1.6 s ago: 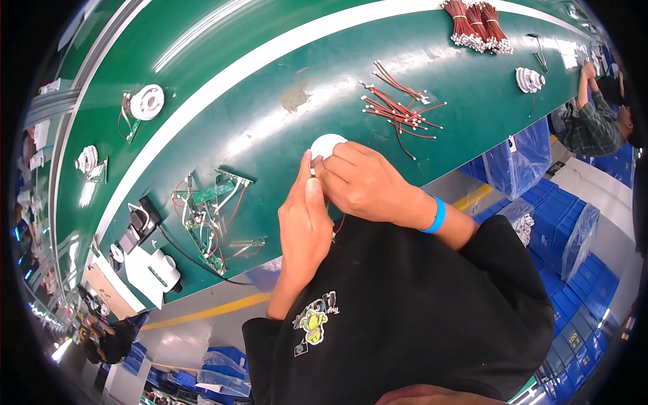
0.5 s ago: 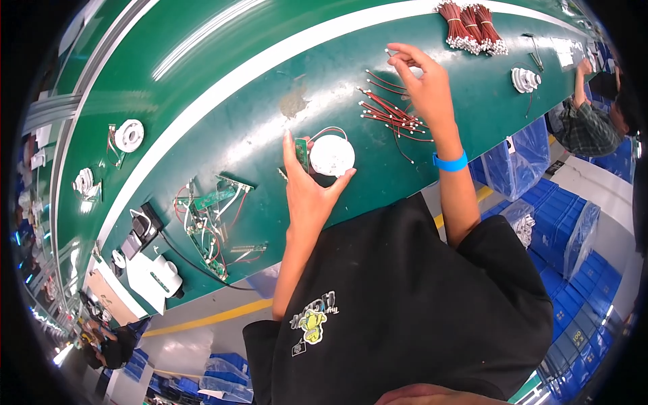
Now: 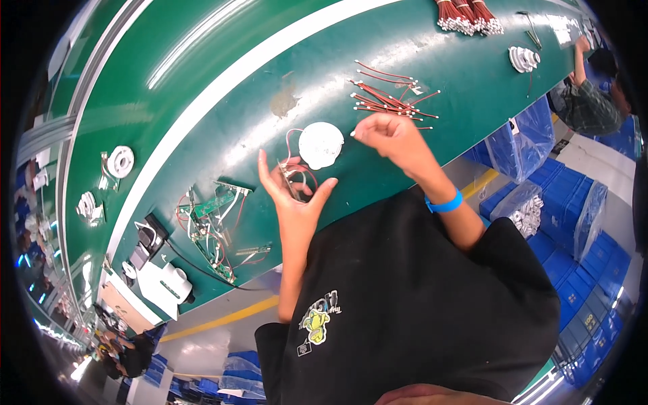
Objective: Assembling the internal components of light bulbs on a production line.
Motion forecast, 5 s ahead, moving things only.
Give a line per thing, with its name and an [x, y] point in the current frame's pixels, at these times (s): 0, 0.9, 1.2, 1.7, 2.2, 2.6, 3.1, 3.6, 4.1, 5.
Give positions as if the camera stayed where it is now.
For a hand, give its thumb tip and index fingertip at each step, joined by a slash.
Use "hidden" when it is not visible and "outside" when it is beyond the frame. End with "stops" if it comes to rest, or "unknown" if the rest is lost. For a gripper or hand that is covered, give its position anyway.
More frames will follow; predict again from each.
white round bulb housing: [321, 145] [331, 140] [328, 139] [332, 134] stops
green wired circuit boards: [294, 180] [288, 159] [289, 158] [275, 175] [283, 173] [286, 174] [298, 172] [301, 175] [305, 180] [304, 175]
red wire with white connectors: [356, 133] [342, 153] [340, 151] [375, 139] [345, 134] [317, 156] [314, 157] [323, 154] [334, 150] [326, 153]
left hand: [335, 182]/[261, 152] [322, 166]/[262, 127] [323, 162]/[273, 126] [287, 167]/[252, 139] [264, 156]/[275, 132] [266, 163]/[271, 130] [291, 168]/[286, 136] [292, 165]/[289, 137] [300, 180]/[290, 136] [303, 172]/[283, 139]
right hand: [359, 132]/[355, 134] [336, 153]/[331, 155] [331, 152]/[326, 153] [390, 140]/[383, 137] [344, 141]/[344, 135] [321, 169]/[320, 163] [320, 174]/[317, 162] [321, 170]/[321, 165] [318, 172]/[320, 168] [312, 174]/[314, 167]

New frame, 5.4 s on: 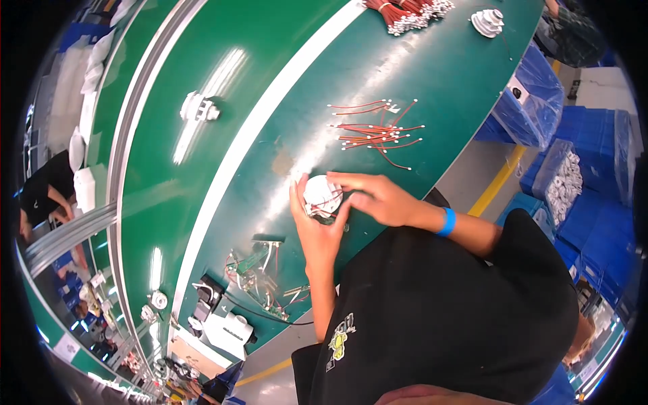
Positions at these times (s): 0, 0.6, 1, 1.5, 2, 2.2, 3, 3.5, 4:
white round bulb housing: [322, 194] [176, 169] [164, 204] stops
green wired circuit boards: [322, 214] [188, 180] [179, 225] stops
red wire with white connectors: [325, 199] [158, 172] [148, 220] [148, 220] [148, 220] [148, 220] [148, 220] hidden hidden
white round bulb housing: [199, 107] [199, 107] [199, 132] [275, 181] [293, 208] [289, 212] [314, 208] [319, 202] [319, 200]
red wire with white connectors: [356, 105] [356, 105] [358, 108] [368, 87] [347, 180] [341, 183] [325, 200] stops
left hand: [347, 203]/[286, 181] [168, 171]/[144, 193] [191, 148]/[192, 126] [297, 180]/[267, 173] [329, 215]/[270, 204] [329, 208]/[269, 191] [335, 223]/[304, 195] stops
right hand: [350, 196]/[331, 174] [419, 130]/[414, 123] [386, 130]/[382, 126] [410, 98]/[407, 89] [366, 173]/[358, 164] [352, 186]/[348, 177] [332, 206]/[326, 197] [331, 206]/[327, 197] [331, 205]/[331, 199]

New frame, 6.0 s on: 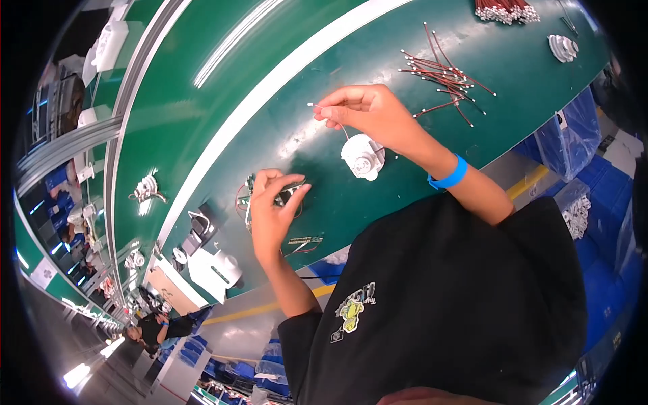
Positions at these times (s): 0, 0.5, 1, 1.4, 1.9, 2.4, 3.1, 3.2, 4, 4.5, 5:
green wired circuit boards: [288, 192] [299, 213] [309, 194] [323, 196] [329, 194] [331, 178] [333, 177] [334, 178] [333, 172] [332, 177] [325, 185]
left hand: [304, 189]/[296, 177] [292, 236]/[282, 211] [286, 221]/[272, 202] [306, 184]/[314, 161] [306, 177]/[325, 156] [317, 181]/[321, 154] [333, 185]/[320, 154] [335, 184]/[322, 154] [333, 180]/[322, 150] [324, 183]/[320, 156] [304, 180]/[303, 155]
right hand: [327, 115]/[318, 109] [332, 137]/[319, 130] [328, 165]/[320, 148] [329, 179]/[324, 176] [337, 184]/[332, 178] [343, 170]/[343, 169] [345, 172]/[345, 172] [343, 170]/[344, 171] [337, 164]/[337, 159] [341, 175]/[343, 171] [389, 157]/[381, 113]

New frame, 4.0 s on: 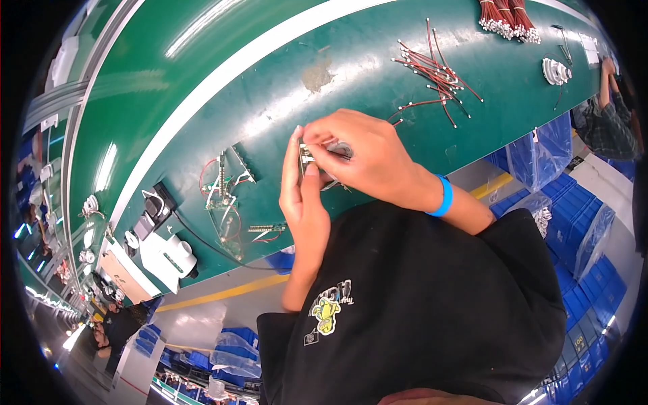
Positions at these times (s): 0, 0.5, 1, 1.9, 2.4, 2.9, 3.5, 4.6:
red wire with white connectors: hidden hidden [379, 129] [369, 132] [334, 150] [342, 148] [342, 147] [326, 127]
green wired circuit boards: [306, 155] [304, 161] [294, 169] [304, 171] [321, 167] [325, 170] [327, 172] [310, 162]
left hand: [305, 164]/[295, 132] [296, 166]/[292, 138] [274, 161]/[274, 135] [284, 156]/[299, 137] [304, 157]/[317, 137] [311, 165]/[313, 140] [314, 172]/[311, 145] [281, 167]/[262, 139]
right hand: [313, 146]/[315, 139] [314, 159]/[318, 154] [367, 145]/[365, 98] [380, 129]/[377, 114] [340, 162]/[337, 156] [339, 166]/[341, 157] [333, 169]/[337, 163] [369, 171]/[359, 154]

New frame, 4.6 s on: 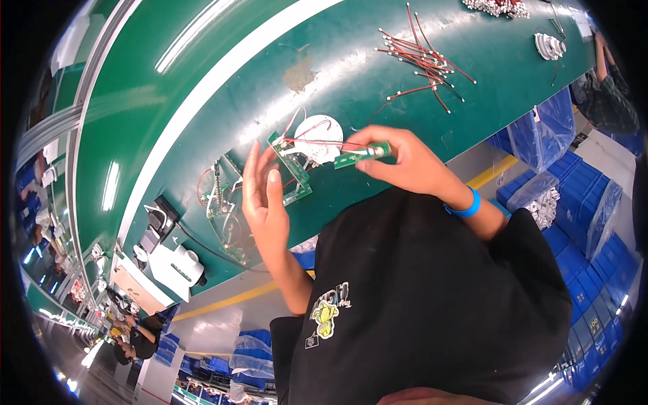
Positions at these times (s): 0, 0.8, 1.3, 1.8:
white round bulb housing: [319, 139] outside outside outside
green wired circuit boards: [299, 162] outside outside outside
left hand: [273, 169]/[253, 144] [263, 136]/[243, 113] [286, 168]/[280, 150] [311, 169]/[285, 139]
right hand: [362, 166]/[351, 149] [316, 38]/[312, 22] outside [382, 0]/outside

